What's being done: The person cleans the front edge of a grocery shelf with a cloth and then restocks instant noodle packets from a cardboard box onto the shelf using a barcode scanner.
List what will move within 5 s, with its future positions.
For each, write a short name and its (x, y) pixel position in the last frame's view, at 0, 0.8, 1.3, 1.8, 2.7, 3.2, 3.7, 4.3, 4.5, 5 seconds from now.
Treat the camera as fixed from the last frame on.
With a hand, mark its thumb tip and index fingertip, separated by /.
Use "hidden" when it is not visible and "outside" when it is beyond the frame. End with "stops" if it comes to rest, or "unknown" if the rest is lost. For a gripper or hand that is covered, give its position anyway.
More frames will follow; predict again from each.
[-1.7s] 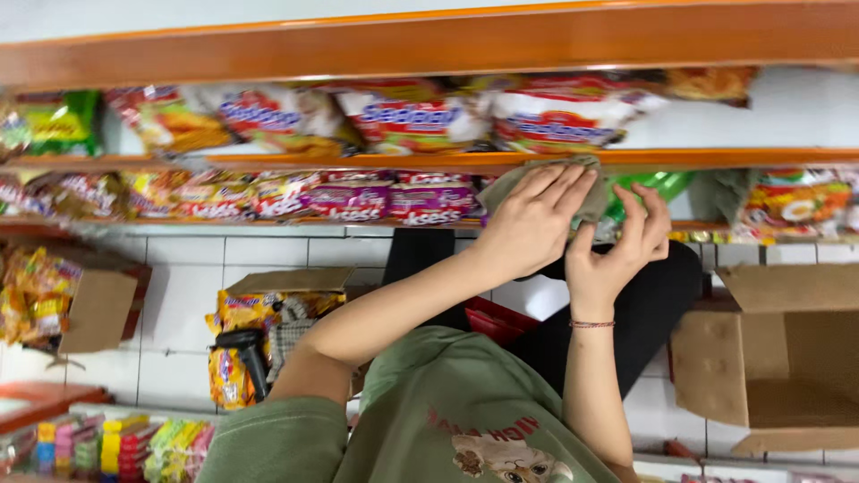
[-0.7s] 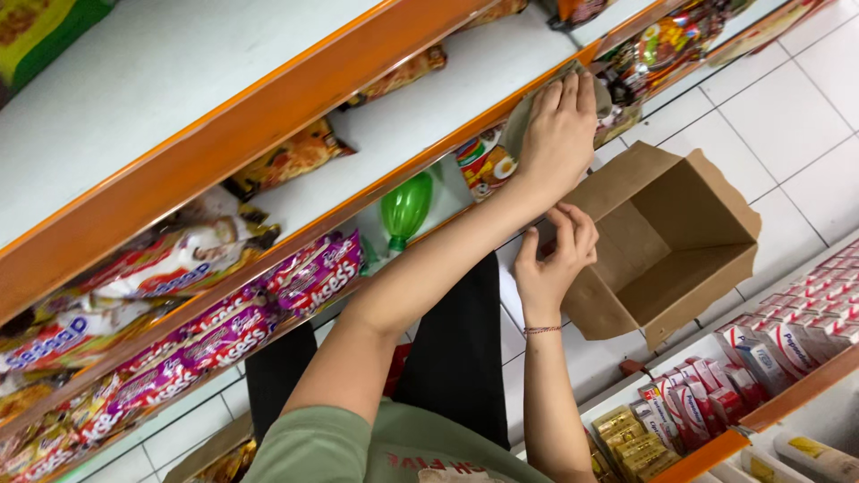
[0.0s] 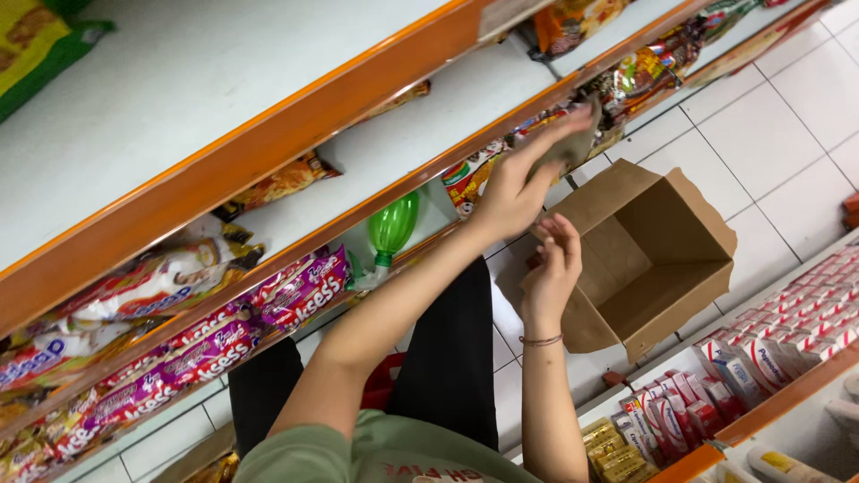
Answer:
olive green cloth: (572, 138) (227, 420) outside outside outside outside outside outside outside hidden
checkered cloth: outside outside outside outside outside (172, 464) (204, 448) (207, 446) outside (28, 319)
left hand: (557, 161)/(581, 124) (238, 420)/(215, 396) outside outside outside outside outside/(171, 441) outside/(164, 414) outside/(137, 446) (17, 314)/outside
right hand: (550, 238)/(554, 217) (254, 395)/(244, 369) outside/(160, 482) outside outside (177, 433)/(174, 424) (236, 406)/(229, 372) (227, 392)/(209, 380) (189, 439)/(189, 360) (268, 344)/(263, 302)

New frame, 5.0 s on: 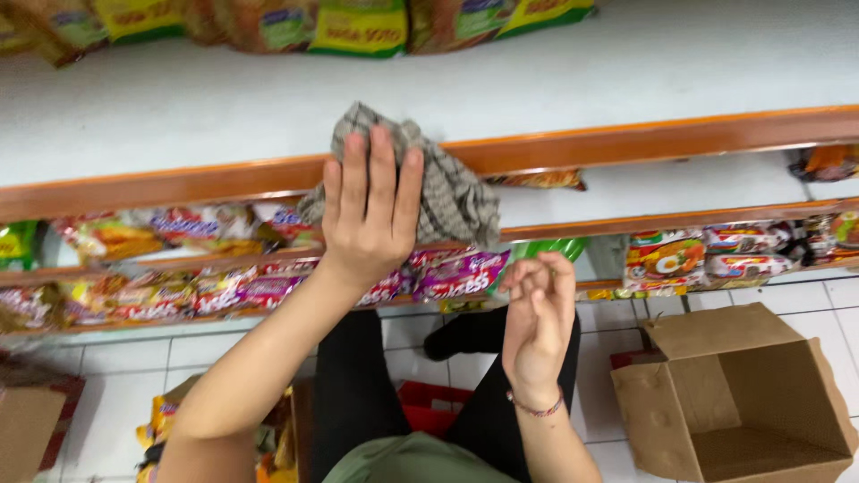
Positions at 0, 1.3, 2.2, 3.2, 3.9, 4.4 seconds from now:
checkered cloth: (409, 181) outside (542, 182) (805, 168) (508, 193) (196, 243)
left hand: (400, 174)/(414, 134) outside (518, 188)/(575, 141) (841, 190)/outside (537, 194)/(553, 143) (237, 230)/(221, 191)
right hand: (536, 290)/(541, 254) (755, 320)/(761, 303) (740, 149)/(797, 95) (782, 204)/outside (583, 227)/(619, 188) (368, 240)/(338, 207)

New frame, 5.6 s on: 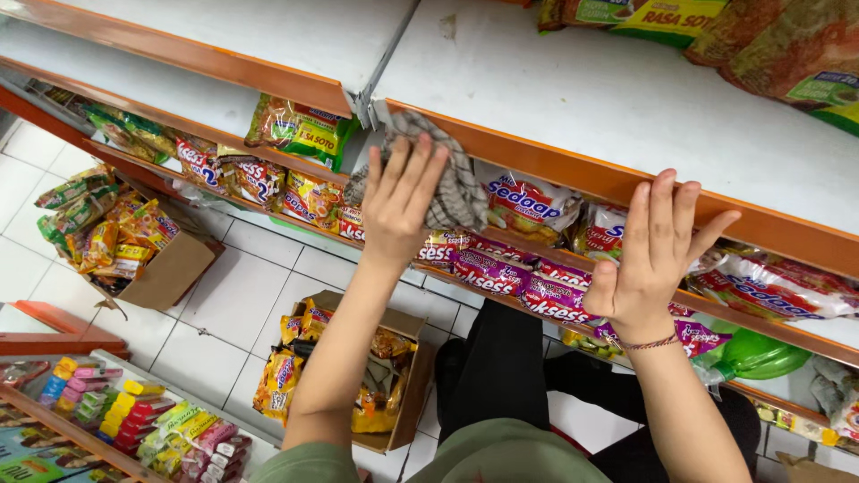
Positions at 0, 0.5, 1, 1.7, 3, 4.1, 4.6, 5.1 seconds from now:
checkered cloth: (427, 174) (454, 190) (450, 245) (504, 267) (622, 335) (599, 317) (466, 256) (566, 295)
left hand: (424, 182)/(438, 147) (451, 187)/(481, 161) (471, 254)/(442, 224) (523, 278)/(497, 247) (612, 345)/(652, 330) (606, 322)/(631, 303) (470, 255)/(486, 240) (568, 293)/(586, 283)
right hand: (607, 253)/(646, 180) (595, 255)/(635, 183) (641, 362)/(644, 298) (637, 370)/(635, 337) (623, 336)/(651, 319) (613, 351)/(639, 318) (631, 350)/(644, 318) (648, 354)/(658, 322)

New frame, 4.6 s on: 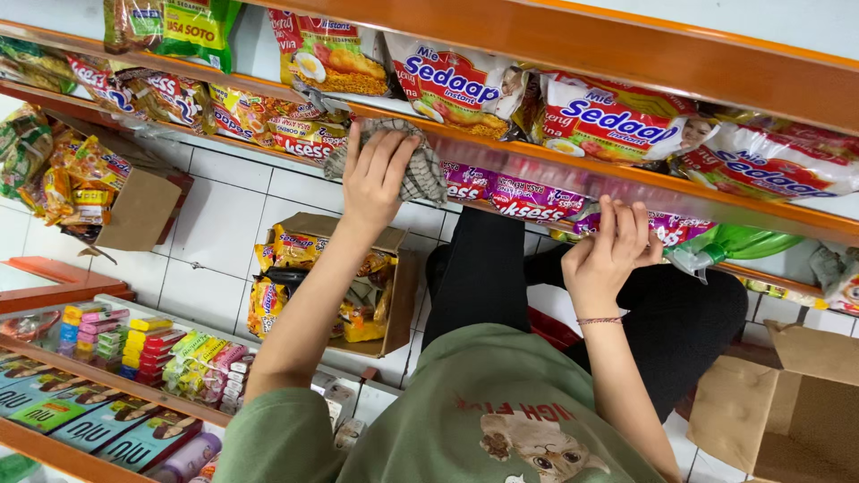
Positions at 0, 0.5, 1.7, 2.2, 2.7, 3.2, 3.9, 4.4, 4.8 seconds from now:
checkered cloth: (392, 161) (513, 187) outside outside outside outside outside (684, 201) (513, 175)
left hand: (399, 160)/(410, 137) (517, 185)/(533, 169) outside outside outside outside outside (697, 212)/(753, 202) (523, 182)/(548, 164)
right hand: (596, 238)/(606, 198) (613, 238)/(619, 200) outside outside (853, 384)/outside (856, 378)/outside (841, 373)/outside (768, 316)/(806, 292) (654, 274)/(675, 245)

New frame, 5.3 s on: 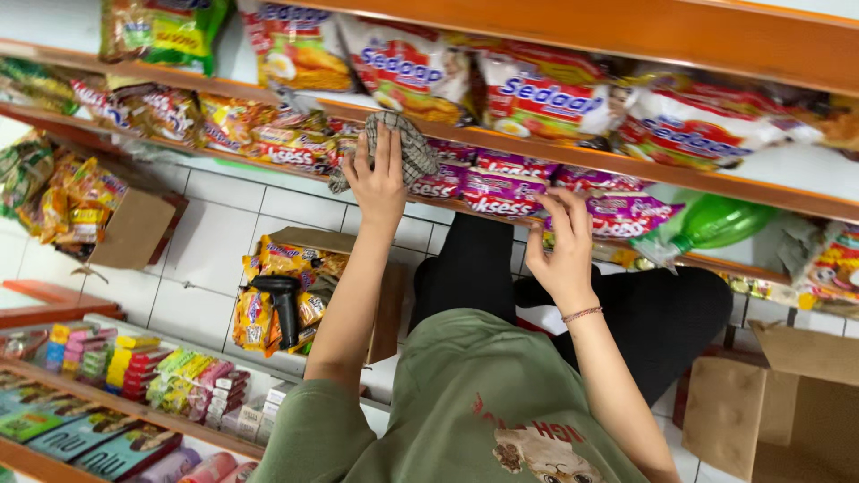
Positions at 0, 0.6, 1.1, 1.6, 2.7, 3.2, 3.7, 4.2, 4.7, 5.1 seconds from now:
olive green cloth: hidden hidden hidden hidden hidden hidden hidden (255, 295) (412, 349) (517, 388)
checkered cloth: (389, 150) (323, 161) (298, 295) (287, 315) (337, 337) (326, 346) (310, 341) (294, 377) (470, 482) outside
cardboard box of yellow noodle packets: (315, 295) (315, 295) (315, 295) (315, 295) (312, 307) (309, 316) (268, 325) (174, 320) (307, 339) (417, 347)
left hand: (383, 159)/(390, 130) (336, 178)/(298, 146) (293, 289)/(285, 277) (272, 325)/(260, 323) (248, 313)/(246, 311) (246, 327)/(249, 327) (184, 351)/(185, 352) (13, 369)/outside (106, 330)/(92, 354) (243, 293)/(216, 306)
right hand: (539, 227)/(541, 196) (477, 240)/(466, 214) (374, 283)/(355, 265) (326, 301)/(319, 285) (369, 314)/(379, 323) (340, 318)/(349, 326) (340, 305)/(356, 318) (331, 303)/(354, 322) (513, 372)/(538, 361) (595, 416)/(618, 421)

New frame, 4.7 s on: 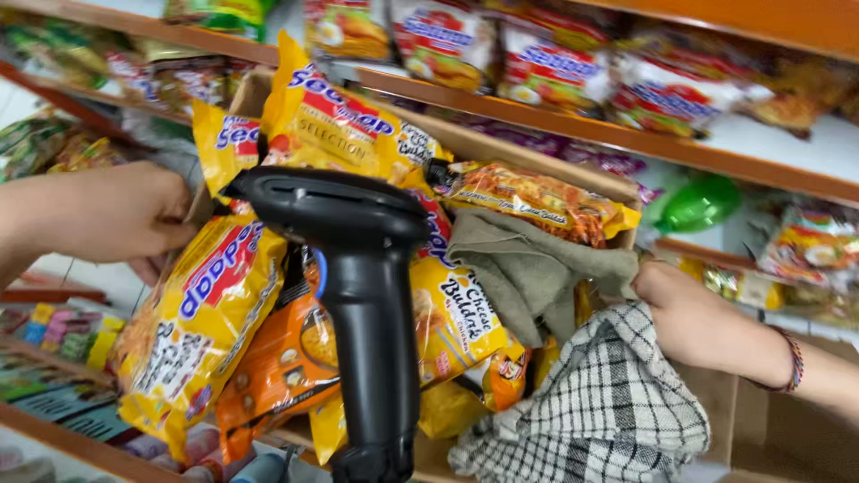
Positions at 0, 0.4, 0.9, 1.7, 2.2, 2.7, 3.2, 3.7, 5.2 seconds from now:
olive green cloth: (530, 268) (640, 305) (667, 345) (643, 322) (664, 269) (692, 234) (693, 208) (687, 198) (679, 260)
checkered cloth: (597, 402) (677, 454) outside (718, 457) (732, 403) (750, 359) (743, 324) (728, 310) (667, 363)
cardboard box of yellow noodle packets: (396, 275) (520, 285) (565, 315) (548, 322) (567, 290) (583, 262) (589, 247) (584, 243) (572, 269)
left hand: (201, 238)/(182, 265) (351, 209)/(319, 223) (393, 237)/(368, 245) (382, 278)/(360, 296) (410, 233)/(385, 250) (440, 214)/(419, 224) (457, 201)/(441, 220) (458, 188)/(442, 193) (463, 229)/(445, 236)
right hand: (610, 311)/(632, 304) (699, 354)/(718, 363) (730, 390)/(739, 397) (730, 354)/(750, 361) (723, 310)/(744, 322) (741, 278)/(747, 286) (713, 249)/(724, 265) (700, 246)/(712, 260) (677, 289)/(678, 286)

